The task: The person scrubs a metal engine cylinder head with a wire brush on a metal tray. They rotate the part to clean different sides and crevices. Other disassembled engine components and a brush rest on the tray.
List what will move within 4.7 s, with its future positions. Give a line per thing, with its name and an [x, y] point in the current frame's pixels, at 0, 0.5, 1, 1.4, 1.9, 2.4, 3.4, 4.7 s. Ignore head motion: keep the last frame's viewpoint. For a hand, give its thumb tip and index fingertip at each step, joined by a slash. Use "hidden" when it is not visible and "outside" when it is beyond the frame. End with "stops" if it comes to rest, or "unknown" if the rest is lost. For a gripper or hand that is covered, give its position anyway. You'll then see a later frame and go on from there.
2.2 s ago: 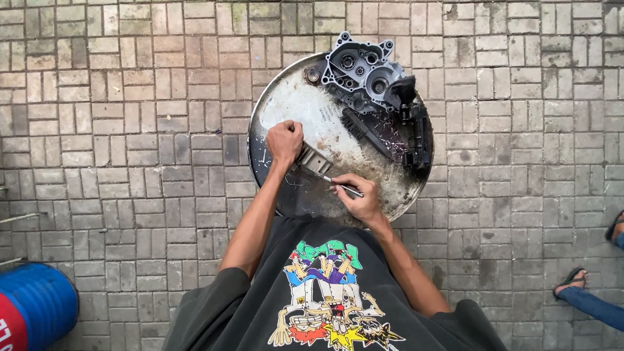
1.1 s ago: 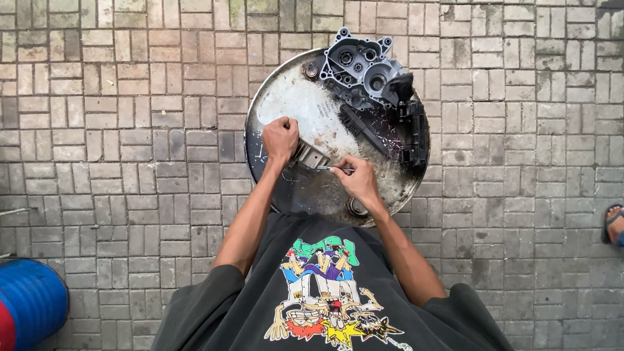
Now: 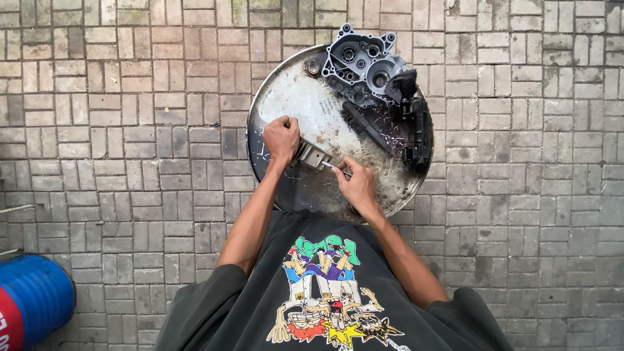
thin metal scraping tool: [338, 170] [326, 180] [334, 165] [337, 169] [332, 175] [353, 177] [372, 170] [348, 184]
left hand: [291, 122]/[290, 135] [292, 121]/[291, 134] [290, 124]/[290, 137] [289, 123]/[291, 136] [291, 122]/[291, 135] [289, 123]/[289, 135] [324, 119]/[322, 122] [333, 182]/[324, 163]
right hand: [331, 172]/[334, 173] [325, 183]/[327, 181] [326, 168]/[333, 165] [330, 166]/[336, 170] [325, 177]/[335, 178] [347, 178]/[352, 177] [367, 170]/[368, 168] [349, 187]/[350, 186]

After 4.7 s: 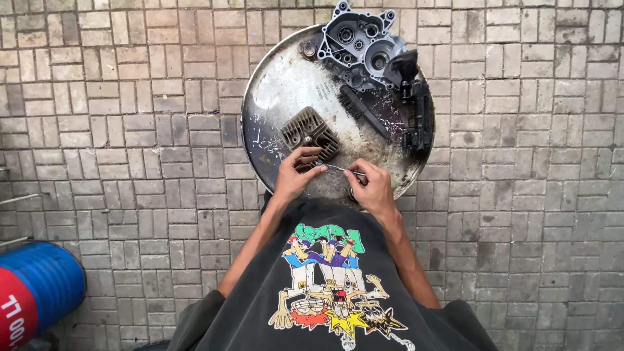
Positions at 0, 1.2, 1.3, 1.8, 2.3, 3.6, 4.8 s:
finned metal cylinder head: [310, 137] [310, 137] [310, 137] [310, 137] [310, 137] [310, 137] [319, 147]
thin metal scraping tool: [344, 170] [341, 166] [341, 167] [342, 172] [349, 171] [344, 172] [353, 137]
left hand: [328, 168]/[319, 149] [324, 163]/[321, 162] [323, 163]/[320, 163] [322, 165]/[313, 166] [324, 170]/[311, 168] [314, 168]/[308, 172] [329, 174]/[285, 136]
right hand: [344, 173]/[346, 172] [343, 169]/[346, 169] [343, 170]/[345, 170] [344, 175]/[349, 178] [350, 172]/[355, 175] [342, 175]/[347, 175] [349, 137]/[349, 133]

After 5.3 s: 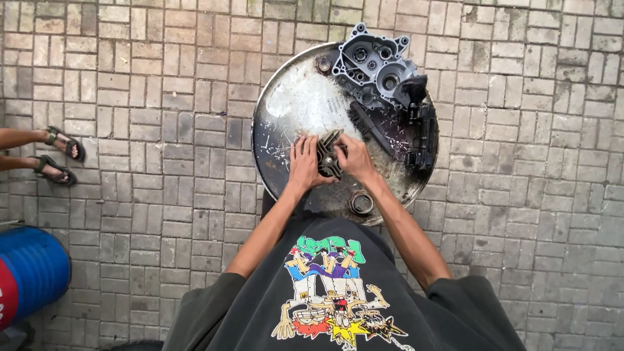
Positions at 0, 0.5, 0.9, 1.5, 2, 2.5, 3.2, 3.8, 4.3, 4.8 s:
thin metal scraping tool: [340, 146] [339, 151] [340, 146] [338, 147] [345, 144] [346, 149] [344, 141] [347, 139] [345, 139] [364, 143]
right hand: [334, 148]/[333, 147] [334, 150]/[331, 149] [331, 152]/[331, 149] [332, 147]/[332, 147] [338, 143]/[337, 144] [337, 152]/[337, 150] [341, 147]/[339, 147] [343, 144]/[340, 142] [340, 145]/[339, 143] [356, 143]/[354, 139]

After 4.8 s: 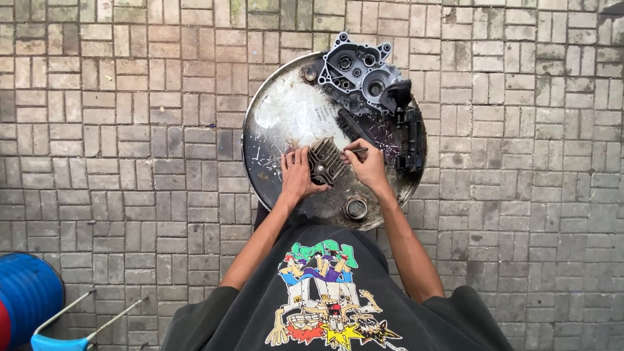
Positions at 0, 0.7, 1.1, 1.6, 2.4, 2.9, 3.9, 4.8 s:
thin metal scraping tool: [354, 151] [347, 157] [337, 153] [331, 158] [328, 156] [333, 152] [329, 157] [337, 157]
right hand: [346, 152]/[343, 148] [341, 160]/[338, 155] [332, 159]/[329, 157] [329, 167]/[326, 166] [331, 161]/[325, 163] [330, 151]/[328, 154] [328, 154]/[326, 154] [333, 157]/[331, 157]

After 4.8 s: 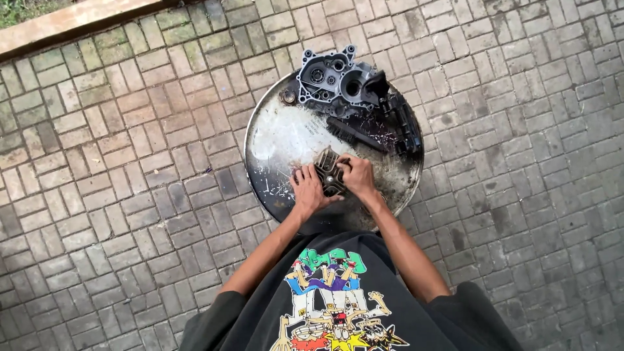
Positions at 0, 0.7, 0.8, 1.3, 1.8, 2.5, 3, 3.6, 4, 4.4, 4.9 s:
thin metal scraping tool: [342, 163] [330, 170] [328, 171] [340, 170] [331, 173] [333, 167] [342, 167] [332, 164] [325, 166] [324, 170] [334, 166]
right hand: [338, 164]/[336, 164] [326, 171]/[326, 171] [324, 172]/[323, 174] [336, 172]/[334, 173] [328, 174]/[326, 177] [331, 169]/[329, 170] [339, 171]/[334, 167] [330, 174]/[328, 171] [325, 174]/[321, 170] [325, 178]/[322, 176] [332, 174]/[331, 170]

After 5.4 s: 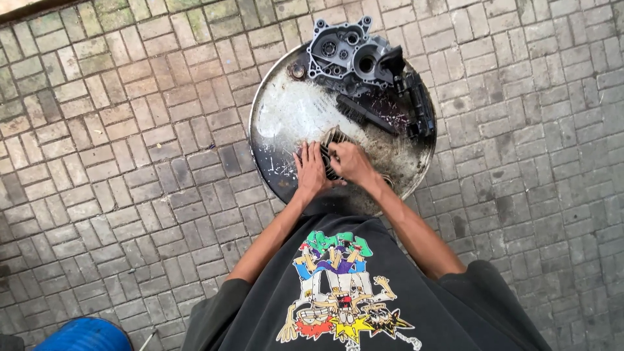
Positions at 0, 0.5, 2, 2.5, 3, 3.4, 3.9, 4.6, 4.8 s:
thin metal scraping tool: [333, 153] [331, 161] [341, 150] [334, 154] [359, 159] [350, 164] [353, 161] [348, 166] [347, 166]
right hand: [332, 159]/[331, 155] [334, 165]/[330, 161] [338, 155]/[337, 153] [334, 157]/[330, 155] [353, 160]/[354, 159] [345, 163]/[345, 163] [346, 163]/[348, 164] [344, 164]/[345, 166] [341, 167]/[344, 168]

